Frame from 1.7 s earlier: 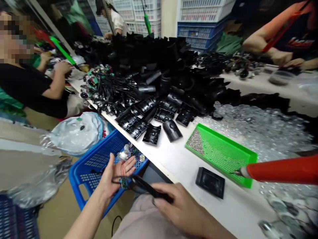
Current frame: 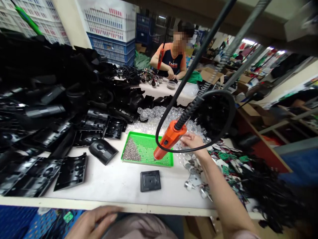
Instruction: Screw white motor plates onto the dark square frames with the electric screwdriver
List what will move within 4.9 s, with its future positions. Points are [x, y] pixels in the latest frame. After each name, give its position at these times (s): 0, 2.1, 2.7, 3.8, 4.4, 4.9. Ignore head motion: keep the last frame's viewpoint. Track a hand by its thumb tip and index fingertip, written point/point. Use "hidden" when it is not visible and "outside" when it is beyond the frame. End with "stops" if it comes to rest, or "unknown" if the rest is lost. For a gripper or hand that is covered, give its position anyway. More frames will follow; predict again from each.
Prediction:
dark square frame: [151, 181] [153, 173] [151, 176] stops
white round plate with circuit board and cable: hidden hidden [243, 167] [199, 154] [189, 171] [197, 230]
left hand: [122, 211]/[127, 209] [154, 191]/[161, 180] [215, 164]/[217, 160] [195, 150]/[200, 153] [188, 166]/[188, 164] [172, 183]/[183, 183]
right hand: [177, 138]/[177, 140] outside/[315, 172] outside [216, 181]/[212, 179] [179, 193]/[175, 192] [202, 227]/[197, 225]

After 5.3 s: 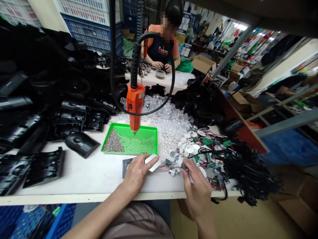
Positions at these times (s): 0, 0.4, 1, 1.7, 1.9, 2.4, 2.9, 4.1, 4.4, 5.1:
dark square frame: [129, 168] [129, 168] [129, 168] [129, 168] [129, 168] [130, 168] [130, 172] [133, 169] [136, 167] [137, 168]
white round plate with circuit board and cable: [153, 163] [155, 168] [145, 174] [133, 184] [133, 180] [129, 178] [130, 171] [131, 168] [135, 168] [136, 168]
left hand: [144, 164]/[158, 157] [148, 172]/[156, 155] [144, 179]/[152, 168] [129, 185]/[137, 183] [132, 180]/[139, 177] [116, 176]/[120, 167] [130, 180]/[129, 159] [130, 172]/[130, 159] stops
right hand: [184, 171]/[181, 161] [165, 172]/[157, 165] [152, 188]/[139, 183] [129, 200]/[124, 175] [136, 187]/[128, 177] [132, 187]/[126, 171] [130, 175]/[124, 165] [133, 170]/[131, 162] [147, 176]/[147, 175] [144, 180]/[142, 175]

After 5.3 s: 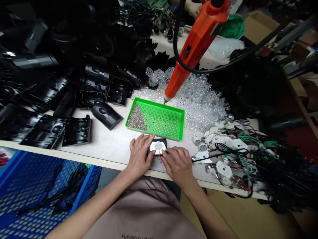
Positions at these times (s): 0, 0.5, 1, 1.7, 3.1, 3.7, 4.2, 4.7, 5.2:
orange electric screwdriver: [195, 48] [195, 48] [195, 48] [188, 56] [201, 121] [216, 128] [201, 132] [215, 147] [204, 122]
left hand: [153, 149]/[155, 136] [156, 149]/[160, 139] [158, 147]/[159, 139] [157, 147]/[157, 139] stops
right hand: [164, 157]/[162, 152] [164, 156]/[161, 150] [164, 159]/[160, 151] [163, 94]/[194, 61] [183, 127]/[177, 116] [198, 137]/[183, 108] [176, 139]/[170, 122] [183, 146]/[174, 127] [183, 126]/[180, 117]

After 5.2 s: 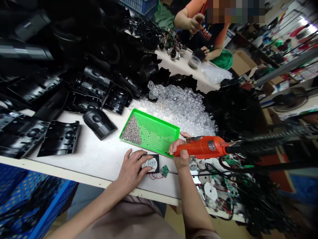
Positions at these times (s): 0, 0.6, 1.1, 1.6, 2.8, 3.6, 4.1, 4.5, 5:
orange electric screwdriver: [201, 147] [226, 166] [201, 166] [201, 180] [213, 148] [200, 144] [197, 145] [197, 167] [182, 173]
right hand: [182, 150]/[179, 139] [207, 172]/[195, 135] [176, 171]/[171, 153] [174, 182]/[166, 152] [194, 152]/[184, 150] [183, 148]/[176, 145] [183, 148]/[181, 133] [177, 179]/[166, 144] [151, 178]/[150, 162]

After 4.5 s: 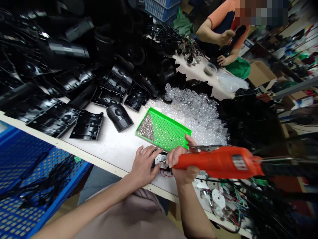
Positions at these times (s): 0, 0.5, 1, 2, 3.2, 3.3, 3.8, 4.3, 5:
orange electric screwdriver: [218, 162] [202, 167] [214, 162] [236, 153] [214, 170] [261, 185] [221, 170] [213, 178] [208, 111]
left hand: [158, 163]/[162, 151] [158, 164]/[162, 152] [157, 164]/[162, 152] [159, 163]/[162, 151] [159, 165]/[162, 152] [159, 165]/[162, 152] [163, 164]/[165, 155] [163, 164]/[165, 156] [160, 170]/[161, 150]
right hand: [198, 170]/[185, 139] [170, 168]/[167, 156] unknown

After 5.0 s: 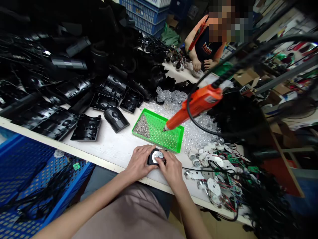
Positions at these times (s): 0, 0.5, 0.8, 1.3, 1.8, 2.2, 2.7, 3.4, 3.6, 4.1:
white round plate with circuit board and cable: [158, 157] [178, 149] [183, 157] [185, 165] [185, 167] [186, 166] [186, 166] [176, 160] [176, 158] [176, 161]
clear plastic lens: hidden [178, 151] [183, 157] [185, 165] [185, 167] [186, 166] [186, 166] [175, 160] [175, 158] [175, 161]
left hand: [156, 165]/[157, 146] [154, 164]/[156, 147] [171, 165]/[170, 150] [186, 173]/[186, 158] [188, 174]/[186, 161] [192, 173]/[186, 161] [190, 172]/[185, 161] [179, 164]/[178, 150] [180, 161]/[178, 149] [176, 166]/[178, 152]
right hand: [159, 159]/[160, 152] [177, 151]/[176, 147] [186, 157]/[181, 158] [183, 164]/[180, 160] [184, 167]/[180, 162] [185, 167]/[181, 165] [184, 167]/[180, 163] [182, 163]/[178, 156] [172, 170]/[175, 156] [175, 167]/[172, 162]

